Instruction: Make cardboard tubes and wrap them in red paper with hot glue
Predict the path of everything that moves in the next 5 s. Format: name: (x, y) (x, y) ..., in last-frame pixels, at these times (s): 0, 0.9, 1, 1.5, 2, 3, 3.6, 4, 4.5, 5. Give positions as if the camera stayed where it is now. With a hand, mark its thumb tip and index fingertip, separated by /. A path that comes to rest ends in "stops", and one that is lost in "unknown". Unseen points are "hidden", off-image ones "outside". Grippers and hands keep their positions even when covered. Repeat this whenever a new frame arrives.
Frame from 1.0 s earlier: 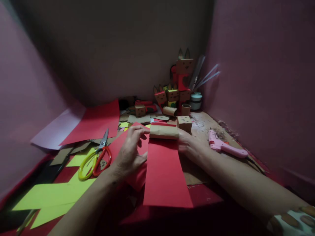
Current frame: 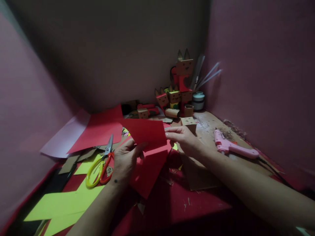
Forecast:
long cardboard tube: (159, 131) (162, 122) (163, 120) (153, 130) (157, 133) (152, 136) (157, 139) (161, 142) (163, 141) (164, 142)
red paper strip: (147, 134) (162, 161) (166, 160) (154, 142) (156, 147) (155, 149) (160, 150) (165, 153) (165, 155) (166, 157)
pink hot glue gun: (230, 146) (230, 146) (230, 146) (230, 146) (230, 146) (221, 142) (229, 135) (199, 150) (181, 155) (180, 156)
left hand: (146, 143)/(146, 146) (151, 155)/(159, 150) (151, 158)/(163, 157) (149, 145)/(152, 147) (153, 150)/(154, 149) (151, 147)/(149, 143) (155, 150)/(156, 145) (158, 148)/(161, 148) (158, 148)/(163, 151) (160, 149)/(165, 149)
right hand: (163, 136)/(159, 138) (168, 124)/(166, 122) (169, 123)/(166, 121) (162, 133)/(158, 130) (164, 132)/(162, 132) (217, 135)/(207, 126) (231, 139)/(224, 127) (198, 162)/(185, 142) (182, 166)/(170, 153) (180, 167)/(167, 153)

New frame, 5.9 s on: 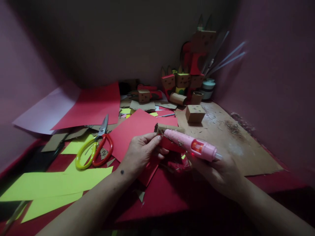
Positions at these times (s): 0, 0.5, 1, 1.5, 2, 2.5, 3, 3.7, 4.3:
red paper strip: (171, 145) (171, 145) (171, 144) (170, 142) (170, 141) (170, 141) (168, 137) stops
pink hot glue gun: (192, 144) (196, 144) (203, 145) (211, 146) (215, 145) (216, 145) (229, 140) (242, 136) (242, 136)
left hand: (165, 136)/(168, 137) (164, 136)/(167, 138) (163, 136)/(167, 136) (164, 135)/(166, 138) (163, 134)/(165, 137) (163, 134)/(164, 136) (160, 131)/(163, 133) (162, 132)/(163, 133) (163, 134)/(162, 128)
right hand: (190, 156)/(177, 137) (192, 157)/(182, 137) (198, 156)/(186, 136) (205, 156)/(194, 135) (208, 156)/(196, 135) (210, 156)/(197, 135) unknown

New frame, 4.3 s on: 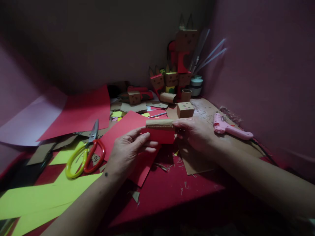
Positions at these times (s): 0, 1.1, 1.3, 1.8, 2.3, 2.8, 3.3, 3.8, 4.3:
long cardboard tube: (160, 124) (157, 125) (158, 125) (159, 126) (159, 127) (159, 127) (158, 126) (160, 125) (154, 104)
red paper strip: (160, 135) (159, 136) (159, 135) (160, 136) (160, 136) (160, 136) (159, 136) (161, 135) (155, 118)
left hand: (153, 134)/(153, 128) (152, 133)/(153, 131) (153, 134)/(154, 133) (154, 133)/(152, 131) (155, 133)/(154, 131) (155, 134)/(154, 132) (154, 133)/(154, 133) (152, 132)/(153, 137) (146, 117)/(149, 120)
right hand: (173, 125)/(176, 129) (168, 132)/(165, 131) (167, 132)/(161, 127) (168, 133)/(162, 127) (167, 133)/(162, 127) (166, 132)/(164, 131) (166, 137)/(160, 127) (167, 131)/(162, 125) (162, 112)/(161, 107)

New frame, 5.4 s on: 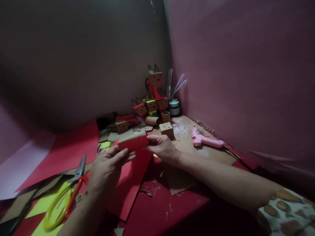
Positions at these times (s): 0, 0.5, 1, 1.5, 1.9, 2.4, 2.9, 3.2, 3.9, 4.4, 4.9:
left hand: (133, 148)/(132, 143) (136, 149)/(135, 145) (135, 149)/(136, 144) (135, 149)/(136, 145) (136, 151)/(136, 149) (137, 152)/(139, 144) (134, 150)/(135, 149) (134, 150)/(134, 148) (137, 151)/(137, 148) (138, 153)/(138, 148) (135, 153)/(135, 149)
right hand: (140, 150)/(138, 144) (143, 152)/(140, 141) (142, 147)/(139, 143) (140, 151)/(137, 146) (139, 153)/(135, 147) (141, 149)/(138, 145) (141, 159)/(134, 146) (144, 163)/(136, 147) (137, 152)/(134, 148) (141, 151)/(138, 152) (140, 155)/(138, 151)

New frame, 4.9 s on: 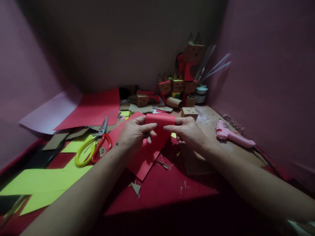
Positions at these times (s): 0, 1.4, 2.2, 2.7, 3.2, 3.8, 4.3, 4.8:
long cardboard tube: hidden hidden (157, 117) (155, 117) (151, 106) hidden hidden hidden
red paper strip: (160, 122) (165, 112) (159, 114) (158, 115) (154, 104) (162, 130) (162, 126) (159, 128)
left hand: (159, 125)/(158, 121) (163, 128)/(167, 127) (165, 124)/(166, 121) (166, 133)/(165, 124) (148, 102)/(160, 87) (160, 137)/(170, 121) (162, 132)/(166, 115) unknown
right hand: (164, 128)/(161, 124) (172, 116)/(175, 118) (165, 129)/(160, 125) (163, 128)/(160, 122) (166, 114)/(166, 101) (172, 133)/(166, 137) (175, 130)/(170, 140) (179, 137)/(176, 146)

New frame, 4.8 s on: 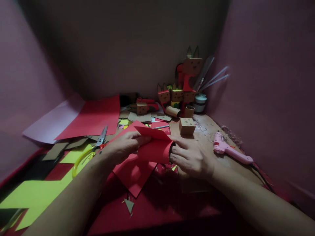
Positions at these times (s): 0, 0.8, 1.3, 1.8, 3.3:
right hand: (173, 157)/(171, 164) (171, 155)/(171, 160) (169, 150)/(161, 152) (171, 144)/(174, 150) (171, 143)/(165, 136)

